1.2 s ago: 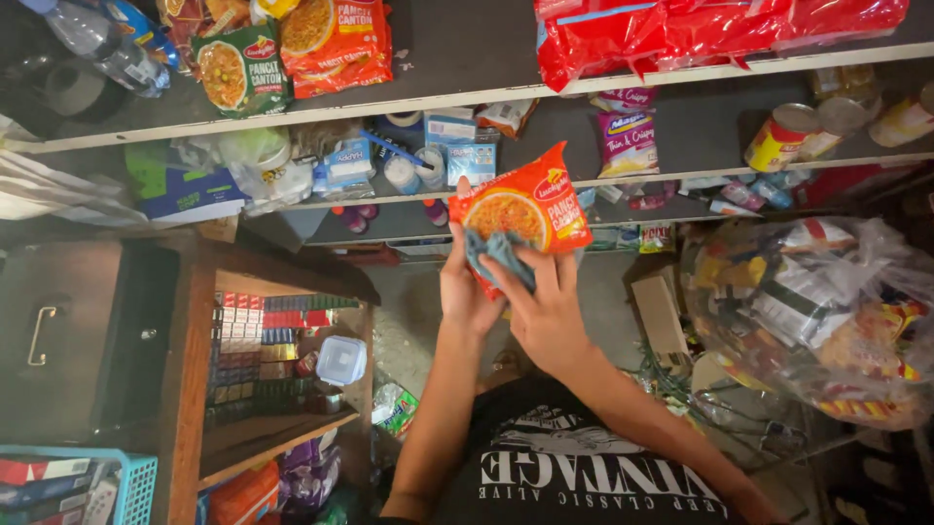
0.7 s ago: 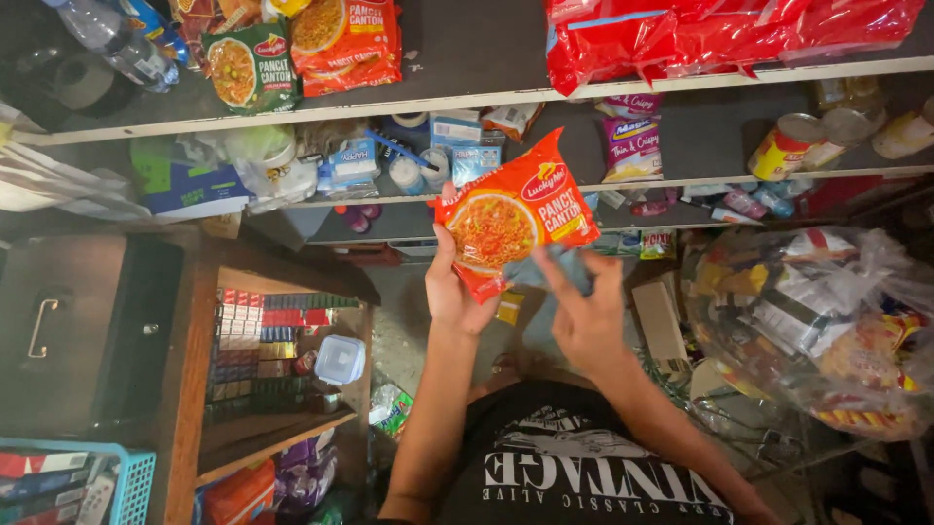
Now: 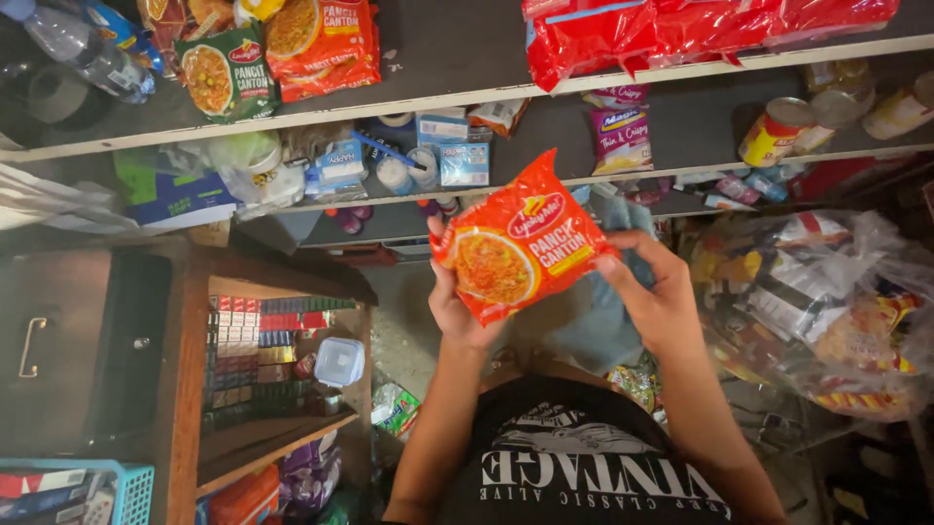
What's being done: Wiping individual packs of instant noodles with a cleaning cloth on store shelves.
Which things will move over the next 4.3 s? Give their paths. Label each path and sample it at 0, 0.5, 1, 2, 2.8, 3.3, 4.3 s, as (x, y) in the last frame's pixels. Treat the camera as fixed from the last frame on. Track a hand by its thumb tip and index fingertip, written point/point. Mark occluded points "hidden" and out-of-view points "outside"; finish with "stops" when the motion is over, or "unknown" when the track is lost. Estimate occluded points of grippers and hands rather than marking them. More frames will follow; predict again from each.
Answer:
orange Pancit Canton noodle pack: (521, 242) (539, 240) (524, 227) (512, 228) (494, 209) (504, 209) (490, 209)
blue cleaning cloth: (606, 296) (600, 258) (599, 307) (567, 236) (525, 270) (519, 273) (540, 256)
left hand: (433, 263)/(439, 216) (514, 234)/(521, 218) (481, 193)/(497, 197) (462, 238)/(513, 222) (446, 219)/(495, 202) (453, 224)/(503, 211) (432, 211)/(489, 192)
right hand: (604, 263)/(603, 250) (591, 200)/(596, 206) (572, 255)/(563, 244) (558, 235)/(566, 205) (509, 301)/(497, 263) (503, 295)/(486, 263) (534, 272)/(521, 244)

